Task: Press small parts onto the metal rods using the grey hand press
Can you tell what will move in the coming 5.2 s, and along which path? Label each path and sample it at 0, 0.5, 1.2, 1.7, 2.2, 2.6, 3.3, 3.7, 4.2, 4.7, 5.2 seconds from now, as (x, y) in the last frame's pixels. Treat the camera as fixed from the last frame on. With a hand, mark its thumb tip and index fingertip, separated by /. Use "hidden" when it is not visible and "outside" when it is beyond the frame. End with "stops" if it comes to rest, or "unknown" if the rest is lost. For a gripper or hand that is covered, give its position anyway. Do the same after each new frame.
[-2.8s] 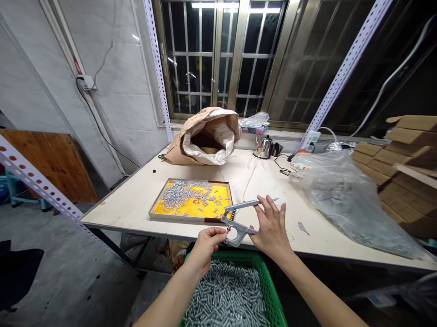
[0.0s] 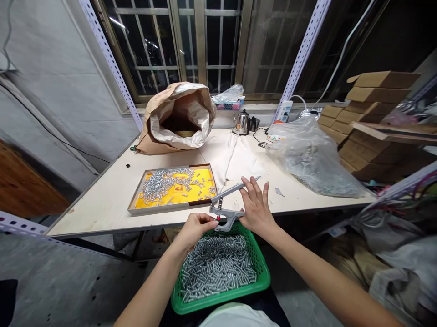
grey hand press: (229, 211) (228, 214) (226, 213) (221, 212) (236, 231) (244, 236) (230, 220) (229, 223) (227, 218) (223, 227) (236, 234)
small metal rod: hidden hidden hidden hidden hidden hidden (216, 230) (217, 236) (220, 233) (211, 242) hidden
left hand: (222, 223)/(217, 225) (217, 227)/(213, 229) (208, 211)/(210, 217) (216, 225)/(214, 231) (205, 243)/(204, 253) (175, 196)/(175, 198) (219, 227)/(219, 231) (221, 236)/(218, 241) (204, 220)/(209, 224) (217, 240)/(214, 247) (211, 242)/(210, 251)
right hand: (241, 210)/(237, 189) (239, 212)/(237, 192) (235, 212)/(236, 206) (232, 213)/(235, 204) (252, 229)/(246, 208) (258, 231)/(252, 213) (240, 220)/(239, 197) (241, 222)/(238, 201) (238, 215)/(238, 216) (234, 218)/(234, 211) (254, 233)/(249, 218)

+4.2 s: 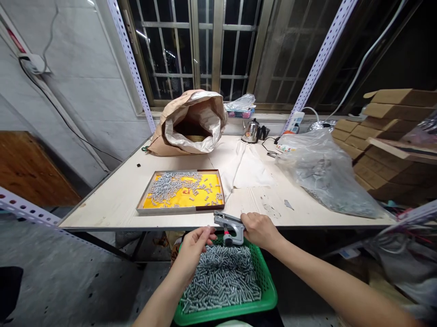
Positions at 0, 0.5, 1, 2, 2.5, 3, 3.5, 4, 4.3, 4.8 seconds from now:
grey hand press: (234, 226) (230, 235) (242, 244) (250, 245) (234, 227) (231, 234) (230, 234) (229, 235) (231, 238) (233, 237)
small metal rod: (226, 242) (218, 250) hidden hidden hidden hidden hidden hidden hidden hidden
small metal rod: hidden hidden hidden hidden (215, 238) (220, 247) (217, 248) (217, 249) (220, 255) (222, 254)
left hand: (212, 226)/(216, 231) (224, 249)/(220, 255) (218, 250)/(216, 260) (182, 188)/(180, 188) (219, 237)/(213, 236) (222, 249)/(217, 249) (220, 254)/(217, 252) (222, 252)/(217, 254) (225, 260)/(220, 259) (227, 258)/(226, 256)
right hand: (245, 225)/(246, 226) (242, 227)/(242, 220) (262, 245)/(257, 228) (265, 241)/(262, 227) (252, 229)/(244, 209) (248, 235)/(240, 212) (247, 234)/(239, 213) (243, 228)/(239, 209) (246, 232)/(240, 204) (243, 229)/(241, 206)

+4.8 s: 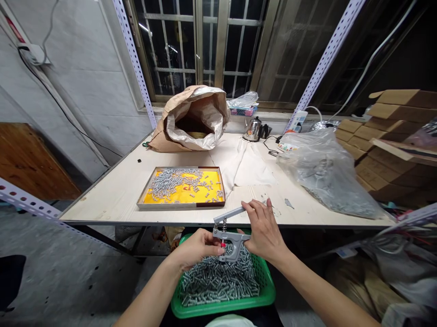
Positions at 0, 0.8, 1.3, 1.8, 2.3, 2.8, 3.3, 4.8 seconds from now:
grey hand press: (234, 234) (231, 233) (253, 240) (250, 233) (240, 227) (241, 230) (240, 229) (237, 224)
left hand: (227, 255)/(226, 253) (222, 246)/(220, 251) (192, 195)/(195, 196) (203, 190)/(202, 192) (230, 234)/(221, 217) (229, 237)/(224, 216) (227, 238)/(224, 215) (213, 223)/(211, 219)
right hand: (243, 227)/(243, 203) (243, 226)/(243, 216) (268, 237)/(265, 222) (264, 229)/(261, 215) (257, 228)/(252, 208) (255, 230)/(251, 209) (253, 232)/(252, 209) (250, 223)/(248, 215)

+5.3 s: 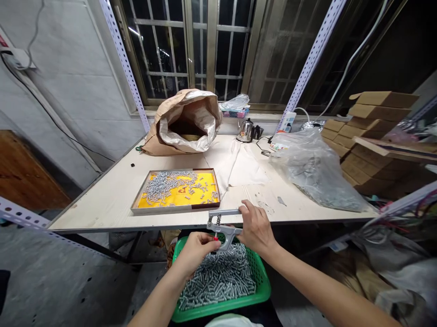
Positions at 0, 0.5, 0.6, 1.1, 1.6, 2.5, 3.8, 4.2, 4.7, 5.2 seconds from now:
grey hand press: (227, 228) (242, 249) (247, 252) (250, 252) (246, 241) (232, 235) (225, 232) (237, 243) (241, 244) (232, 227)
small metal rod: hidden hidden hidden hidden (194, 200) (222, 250) (215, 249) hidden hidden hidden
left hand: (223, 242)/(219, 248) (213, 254)/(207, 265) (214, 264)/(209, 265) (192, 180)/(188, 178) (197, 199)/(195, 201) (224, 251)/(221, 253) (218, 247)/(217, 252) (210, 253)/(209, 261) (162, 201)/(164, 201) (200, 216)/(198, 214)
right hand: (234, 221)/(239, 210) (258, 250)/(250, 231) (265, 252)/(255, 233) (264, 248)/(258, 233) (259, 237)/(255, 223) (249, 236)/(241, 214) (233, 227)/(239, 222) (250, 240)/(249, 225) (252, 240)/(252, 225) (244, 224)/(244, 209)

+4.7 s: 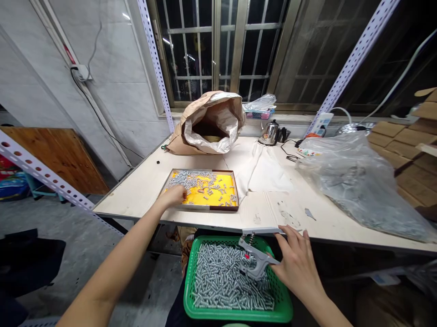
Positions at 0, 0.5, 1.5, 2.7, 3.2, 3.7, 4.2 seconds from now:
grey hand press: (259, 253) (251, 234) (245, 236) (258, 250) (260, 248) (250, 231) (246, 233)
small metal rod: hidden (217, 216) (234, 249) hidden hidden hidden hidden
small metal rod: hidden hidden hidden hidden hidden (215, 217) (232, 241)
left hand: (183, 198)/(185, 198) (219, 217)/(217, 215) (237, 255)/(234, 250) (219, 253)/(221, 251) (192, 201)/(193, 200) (218, 218)/(217, 214) (235, 239)/(230, 229)
right hand: (273, 251)/(273, 234) (265, 232)/(266, 216) (264, 236)/(259, 218) (273, 248)/(273, 232) (272, 245)/(275, 231) (262, 230)/(264, 213) (262, 233)/(261, 213)

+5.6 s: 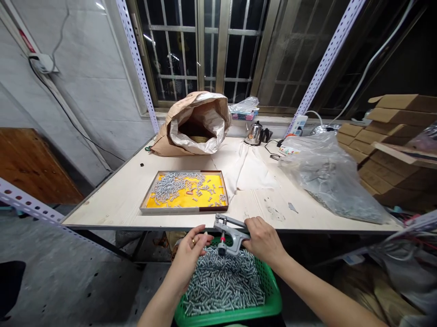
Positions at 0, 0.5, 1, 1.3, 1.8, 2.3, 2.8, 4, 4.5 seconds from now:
grey hand press: (233, 233) (229, 237) (238, 248) (254, 262) (254, 260) (242, 239) (236, 236) (234, 238) (232, 235)
small metal rod: hidden hidden hidden hidden hidden (200, 220) (221, 242) (222, 250) (222, 249)
left hand: (209, 232)/(206, 226) (220, 250)/(220, 257) (217, 259)/(218, 264) (213, 266)/(217, 271) (173, 199)/(174, 201) (201, 217)/(200, 221) (220, 238)/(208, 228) (222, 249)/(214, 223) (207, 234)/(205, 231)
right hand: (247, 233)/(245, 227) (240, 231)/(244, 229) (252, 245)/(254, 227) (264, 257)/(266, 239) (261, 258)/(267, 241) (254, 237)/(256, 219) (249, 232)/(249, 215) (246, 233)/(247, 216) (246, 234)/(245, 228)

